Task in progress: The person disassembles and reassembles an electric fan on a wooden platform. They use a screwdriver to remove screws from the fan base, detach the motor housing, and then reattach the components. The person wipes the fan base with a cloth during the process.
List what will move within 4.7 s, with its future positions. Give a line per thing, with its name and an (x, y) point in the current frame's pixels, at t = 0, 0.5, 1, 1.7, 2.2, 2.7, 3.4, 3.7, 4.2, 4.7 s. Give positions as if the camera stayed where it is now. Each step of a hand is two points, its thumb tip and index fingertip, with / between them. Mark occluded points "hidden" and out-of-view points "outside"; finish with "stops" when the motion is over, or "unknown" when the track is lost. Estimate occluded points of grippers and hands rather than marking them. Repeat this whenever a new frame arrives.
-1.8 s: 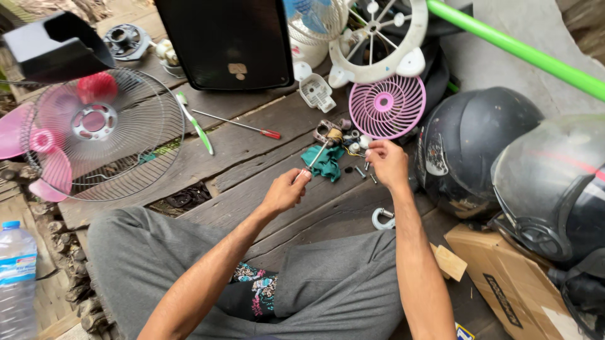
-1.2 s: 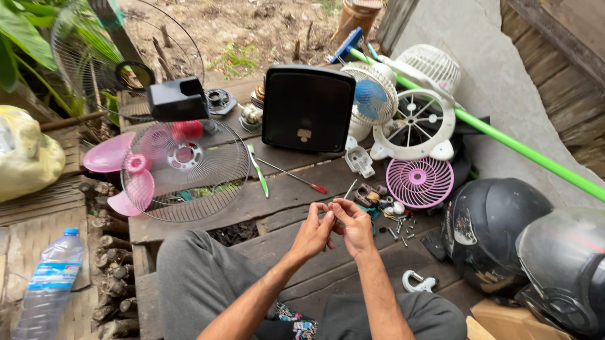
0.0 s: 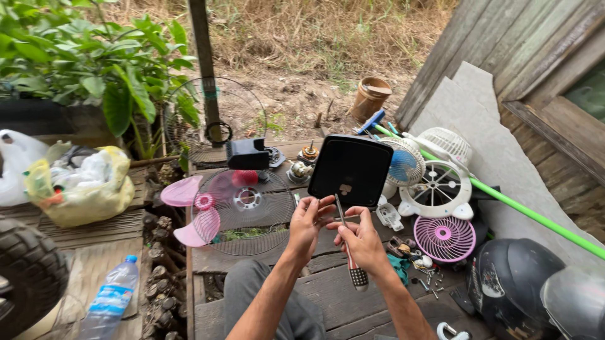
screwdriver with stars-and-stripes handle: (350, 247) (315, 239) (323, 188) (378, 162) (387, 176) (385, 172) stops
small metal screw: (330, 211) (312, 182) (295, 151) (347, 139) (366, 155) (375, 158) (372, 157) (375, 146) stops
left hand: (313, 200)/(319, 201) (282, 179)/(285, 181) (279, 149)/(278, 150) (340, 138)/(345, 139) (363, 152)/(367, 155) (372, 158)/(374, 159) (370, 155)/(373, 157) (374, 159)/(382, 163) (375, 160)/(380, 165) (378, 159)/(377, 166)
right hand: (341, 227)/(343, 217) (299, 217)/(305, 214) (324, 204)/(325, 181) (381, 175)/(380, 158) (388, 184)/(388, 175) (384, 181)/(386, 175) (383, 175)/(384, 170) (382, 173)/(384, 174) (388, 169)/(380, 174) (383, 173)/(383, 176)

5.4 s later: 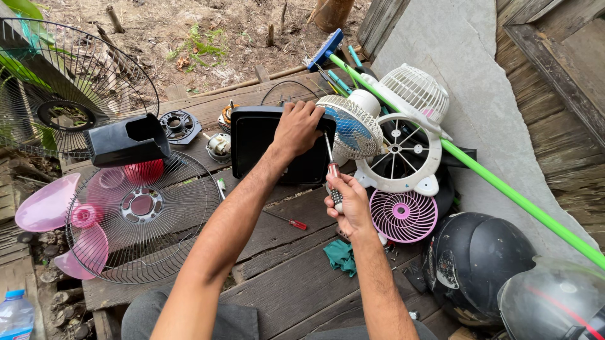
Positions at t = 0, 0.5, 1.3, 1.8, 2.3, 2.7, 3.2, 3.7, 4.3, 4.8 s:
screwdriver with stars-and-stripes handle: (334, 171) (326, 173) (338, 171) (335, 173) (347, 172) (346, 180) (344, 185) stops
small metal screw: (325, 133) (324, 134) (325, 133) (325, 134) (329, 139) (331, 141) (333, 146) (331, 147) (330, 149) hidden
left hand: (320, 134)/(322, 109) (321, 139)/(321, 111) (323, 136)/(320, 109) (324, 136)/(321, 111) (326, 141)/(324, 115) (326, 142)/(323, 116) (325, 146)/(324, 121) (324, 147)/(324, 123) (324, 150)/(322, 126) (322, 148)/(320, 127)
right hand: (332, 176)/(332, 176) (331, 174)/(319, 175) (340, 178)/(345, 171) (336, 176)/(337, 176) (345, 185)/(356, 173) (355, 182)/(346, 186) (343, 201)/(352, 185) (345, 195)/(350, 183) (347, 198)/(348, 187) (339, 201)/(346, 184)

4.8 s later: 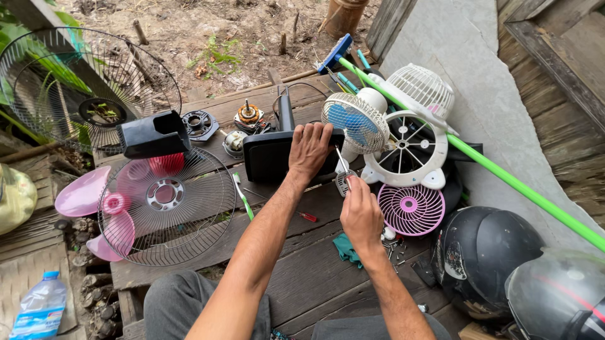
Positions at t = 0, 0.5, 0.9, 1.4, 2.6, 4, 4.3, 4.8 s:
right hand: (347, 192)/(353, 176) (361, 184)/(348, 184) (346, 193)/(354, 175) (360, 184)/(349, 182) (339, 192)/(349, 181) (347, 188)/(349, 183) (353, 182)/(344, 182) (350, 189)/(359, 180)

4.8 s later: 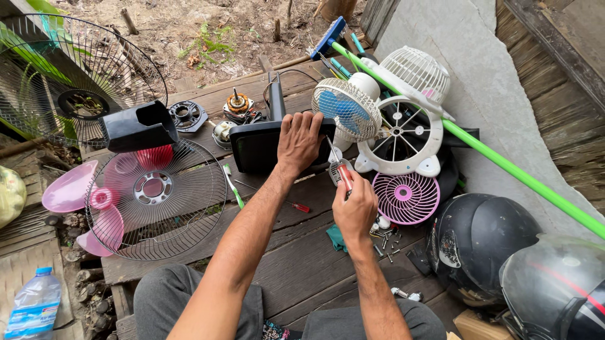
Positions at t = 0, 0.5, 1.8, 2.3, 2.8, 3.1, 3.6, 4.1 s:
screwdriver with stars-and-stripes handle: (342, 170) (340, 175) (333, 174) (335, 178) (342, 187) (350, 207) (339, 218) (336, 223)
black square fan base: (282, 145) (282, 147) (280, 148) (280, 149) (282, 144) (282, 143) (286, 134) (292, 131)
left hand: (322, 135)/(320, 116) (321, 136)/(320, 116) (319, 137)/(317, 117) (318, 137)/(318, 118) (313, 133)/(321, 112) (313, 134)/(321, 107) (315, 136)/(325, 100) (323, 142)/(330, 110)
right hand: (342, 182)/(351, 171) (345, 180)/(342, 175) (329, 176)/(335, 163) (338, 175)/(333, 167) (341, 193)/(340, 185) (347, 209)/(349, 196) (337, 227)/(345, 215) (336, 230)/(340, 223)

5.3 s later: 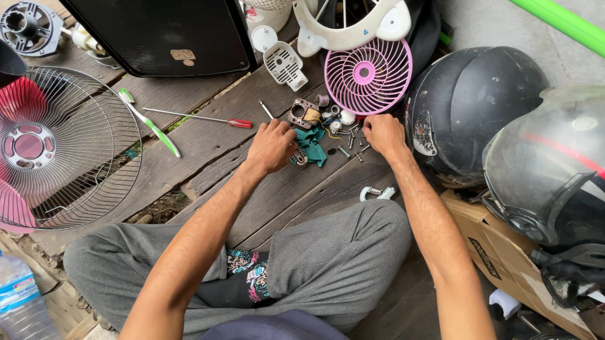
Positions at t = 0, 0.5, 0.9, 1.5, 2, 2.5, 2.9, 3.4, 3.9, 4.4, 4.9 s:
teal cloth: (311, 145) (311, 145) (311, 145) (297, 141) (252, 156) (190, 186) (166, 185) (100, 198) (110, 207) (103, 221) (112, 241)
small metal screw: hidden (341, 141) (282, 156) (254, 154) hidden hidden hidden hidden hidden hidden hidden
left hand: (293, 148)/(292, 137) (296, 152)/(294, 147) (279, 154)/(286, 157) (250, 159)/(255, 156) (236, 155)/(242, 152) (175, 169)/(177, 169) (132, 179)/(136, 169) (46, 203)/(34, 190) (66, 205)/(58, 190) (58, 234)/(47, 220) (61, 256)/(29, 245)
right hand: (364, 130)/(365, 127) (342, 144)/(344, 140) (285, 160)/(284, 152) (299, 144)/(302, 136) (252, 152)/(251, 149) (177, 184)/(176, 172) (151, 162)/(149, 164) (105, 165)/(94, 162) (103, 163)/(100, 158) (100, 179)/(103, 167) (134, 166)/(120, 150)

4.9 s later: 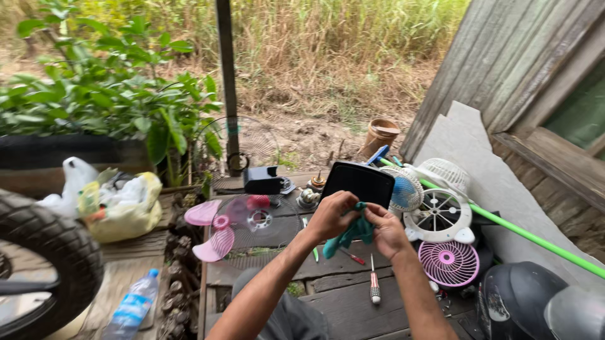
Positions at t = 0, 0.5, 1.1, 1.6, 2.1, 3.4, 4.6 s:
screwdriver with stars-and-stripes handle: (374, 280) (374, 280) (374, 280) (374, 280) (374, 280) (348, 243) (342, 240)
teal cloth: (350, 232) (366, 232) (376, 230) (375, 240) (350, 260) (335, 246) (335, 246)
left hand: (358, 214)/(356, 204) (379, 205)/(374, 190) (391, 202)/(389, 198) (377, 224)/(374, 223) (339, 228)/(337, 227) stops
right hand: (369, 211)/(363, 206) (384, 193)/(378, 189) (394, 196)/(390, 192) (380, 223)/(377, 220) (356, 254)/(354, 252) (344, 243)/(342, 237) (342, 237)/(339, 235)

